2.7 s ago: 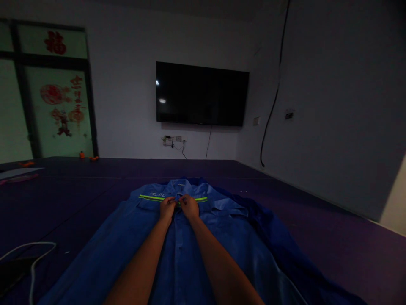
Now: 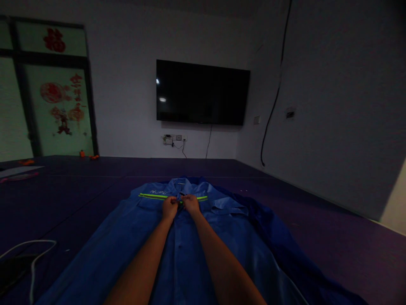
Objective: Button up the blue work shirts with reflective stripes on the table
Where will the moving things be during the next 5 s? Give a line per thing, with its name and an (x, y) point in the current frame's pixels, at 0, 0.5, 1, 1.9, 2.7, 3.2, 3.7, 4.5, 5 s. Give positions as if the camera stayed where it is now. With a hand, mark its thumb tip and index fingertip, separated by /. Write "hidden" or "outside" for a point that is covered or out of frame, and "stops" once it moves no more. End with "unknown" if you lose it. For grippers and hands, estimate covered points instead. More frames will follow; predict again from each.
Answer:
blue work shirt with neon stripe: (178, 237) (179, 237) (179, 238) (177, 243) stops
left hand: (177, 202)/(178, 200) (177, 201)/(178, 201) (177, 199)/(178, 200) (171, 209)/(175, 204) (175, 221)/(182, 220) (172, 219)/(177, 218) stops
right hand: (182, 197)/(180, 202) (182, 196)/(180, 201) (181, 197)/(180, 199) (181, 214)/(174, 207) (175, 212)/(181, 221) (174, 218)/(180, 220) (184, 213)/(183, 216) (182, 212)/(181, 215) (183, 216)/(180, 217)

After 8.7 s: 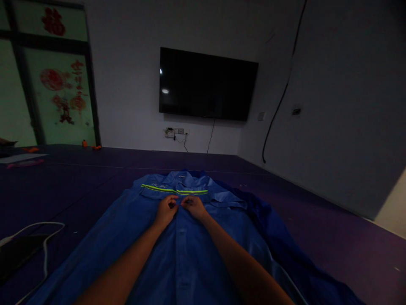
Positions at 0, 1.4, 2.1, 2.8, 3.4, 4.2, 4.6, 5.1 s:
blue work shirt with neon stripe: (178, 232) (179, 233) (179, 231) (179, 232) (179, 232) (179, 236) (178, 244) (179, 247)
left hand: (178, 207)/(179, 199) (179, 209)/(180, 204) (180, 210)/(181, 207) (179, 210)/(181, 204) (177, 207)/(178, 205) (173, 203)/(175, 206) (170, 223)/(173, 226) (174, 238)/(180, 238)
right hand: (181, 204)/(181, 205) (181, 204)/(181, 206) (180, 204)/(182, 208) (180, 202)/(182, 209) (182, 200)/(183, 208) (185, 199)/(184, 205) (183, 235)/(180, 231) (185, 239)/(182, 239)

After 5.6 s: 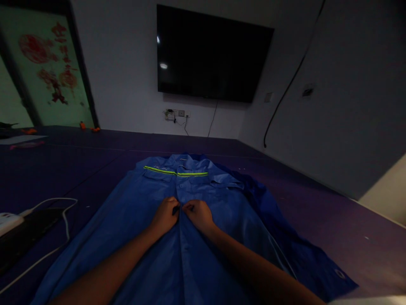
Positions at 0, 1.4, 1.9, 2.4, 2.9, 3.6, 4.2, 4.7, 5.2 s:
left hand: (177, 212)/(180, 214) (181, 210)/(183, 210) (180, 211)/(183, 211) (178, 209)/(183, 211) (177, 212)/(184, 208) (177, 211)/(184, 204) stops

